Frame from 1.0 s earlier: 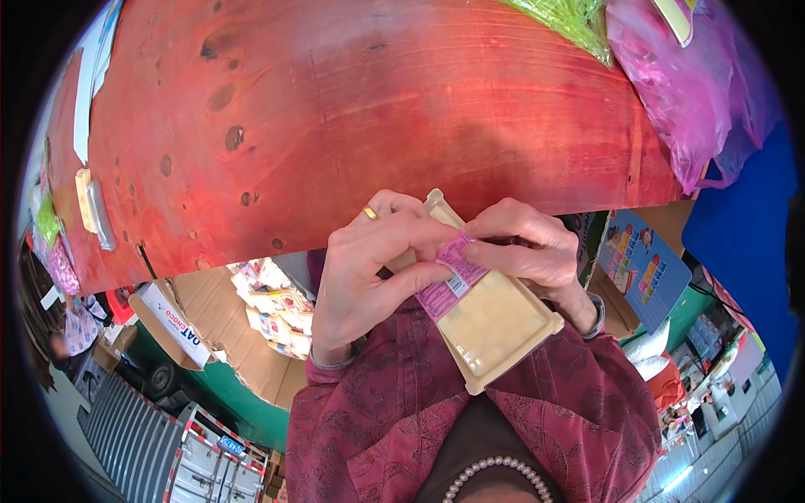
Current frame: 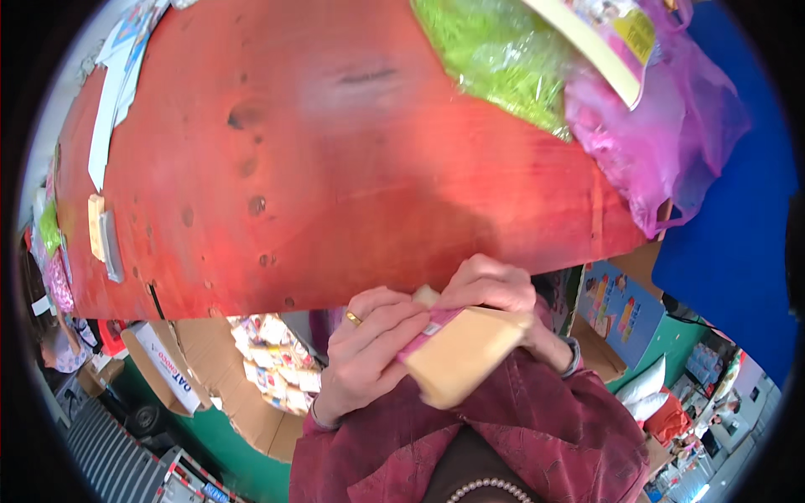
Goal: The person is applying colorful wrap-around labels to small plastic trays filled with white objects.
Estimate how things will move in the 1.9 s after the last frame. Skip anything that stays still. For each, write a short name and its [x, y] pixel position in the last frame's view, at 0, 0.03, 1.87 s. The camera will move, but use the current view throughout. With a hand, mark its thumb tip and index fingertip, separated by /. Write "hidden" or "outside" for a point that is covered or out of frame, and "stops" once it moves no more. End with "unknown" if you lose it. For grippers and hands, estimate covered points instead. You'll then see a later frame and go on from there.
plastic tray with pink wrap-around label: [455, 348] [448, 342] [351, 399]
left hand: [433, 357]/[425, 322] [428, 349]/[422, 317] [344, 400]/[341, 403]
right hand: [448, 330]/[444, 304] [447, 333]/[443, 305] [453, 236]/[456, 230]

